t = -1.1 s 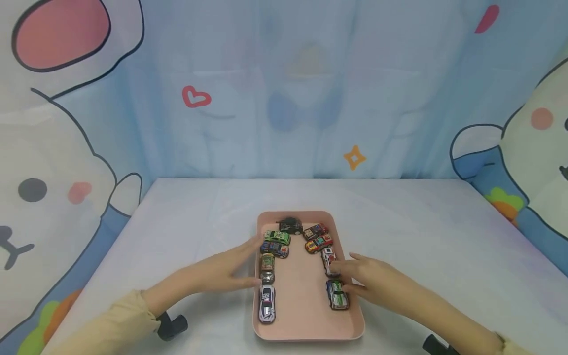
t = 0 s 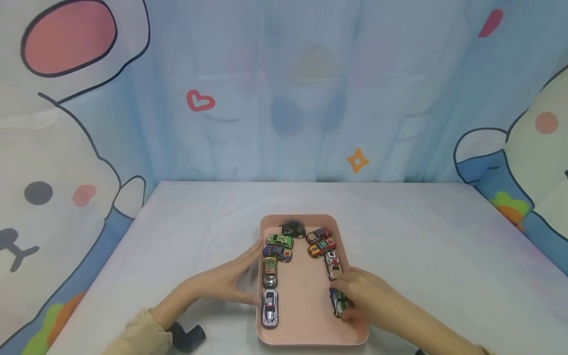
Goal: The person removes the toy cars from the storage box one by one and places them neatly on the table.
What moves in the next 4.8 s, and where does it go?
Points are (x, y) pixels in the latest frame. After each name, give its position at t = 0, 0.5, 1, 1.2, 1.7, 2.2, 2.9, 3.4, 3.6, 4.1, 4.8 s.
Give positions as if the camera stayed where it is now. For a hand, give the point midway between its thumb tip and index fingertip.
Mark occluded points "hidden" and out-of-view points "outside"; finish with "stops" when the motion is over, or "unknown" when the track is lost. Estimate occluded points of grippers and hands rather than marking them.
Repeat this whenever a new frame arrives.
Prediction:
green and white toy car: (339, 302) (339, 302) (349, 267) (364, 254) (366, 272) (362, 282) stops
right hand: (351, 298) (350, 298) (361, 266) (375, 253) (376, 271) (372, 283) (364, 240) (345, 255) (342, 261) (342, 267) (342, 269)

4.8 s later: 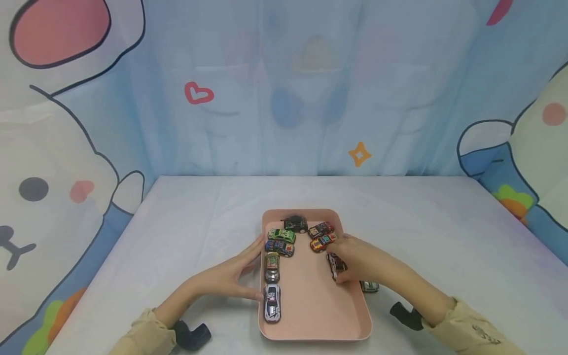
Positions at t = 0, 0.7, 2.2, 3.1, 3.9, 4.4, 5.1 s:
white and red toy car: (336, 265) (344, 251) (384, 276) hidden (388, 276) stops
orange and red toy car: (322, 243) (322, 243) (322, 243) (322, 243) (311, 246) (310, 249) (313, 262)
right hand: (345, 265) (352, 251) (391, 274) (340, 241) (327, 249) (325, 250) (325, 260)

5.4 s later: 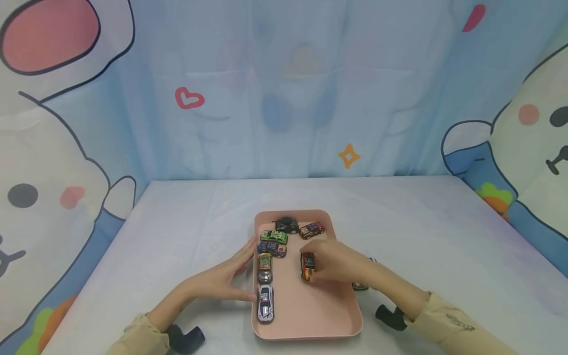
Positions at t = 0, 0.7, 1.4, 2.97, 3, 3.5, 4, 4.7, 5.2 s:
orange and red toy car: (308, 266) (366, 252) (391, 269) stops
black and red toy car: (311, 230) (311, 230) (311, 230) (311, 230) (311, 230) (311, 230) (309, 231) (311, 235) (346, 218)
right hand: (321, 263) (375, 248) (399, 268) (375, 232) (372, 230) (333, 222) (321, 227) (329, 236) (360, 217)

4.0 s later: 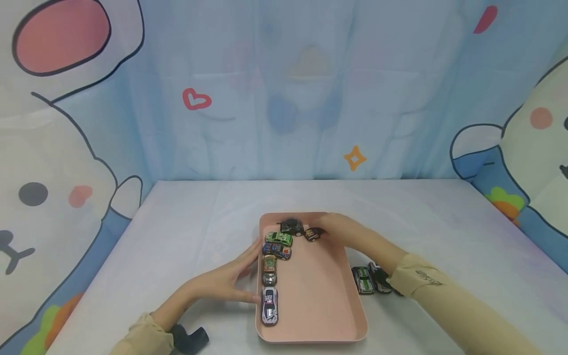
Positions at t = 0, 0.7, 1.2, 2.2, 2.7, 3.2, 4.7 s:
black and red toy car: (314, 234) (316, 238) (352, 221) (415, 269) (416, 277) stops
right hand: (326, 229) (334, 238) (366, 220) (429, 265) (429, 273) unknown

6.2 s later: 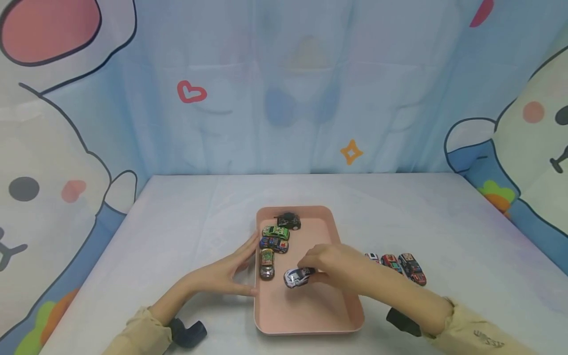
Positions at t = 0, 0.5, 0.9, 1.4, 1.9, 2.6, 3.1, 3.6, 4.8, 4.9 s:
silver and purple toy car: (298, 277) (347, 231) (360, 234) (356, 240) stops
black toy jeep: (288, 221) (288, 221) (288, 221) (288, 221) (288, 221) (288, 221) (288, 221) (288, 221) (315, 211) (324, 209)
right hand: (320, 273) (364, 231) (375, 234) (371, 239) (369, 241) (346, 216) (311, 214) (303, 218) (333, 209) (341, 207)

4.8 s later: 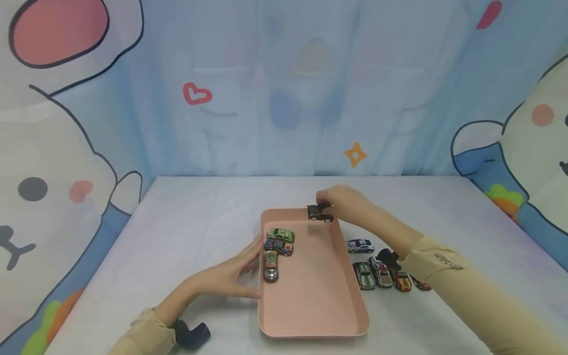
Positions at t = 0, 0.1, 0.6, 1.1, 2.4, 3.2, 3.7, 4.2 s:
black toy jeep: (319, 213) (328, 211) (374, 226) (393, 239) (394, 246) stops
right hand: (337, 211) (346, 209) (388, 222) (406, 235) (356, 212) (300, 225) (298, 235) (300, 233)

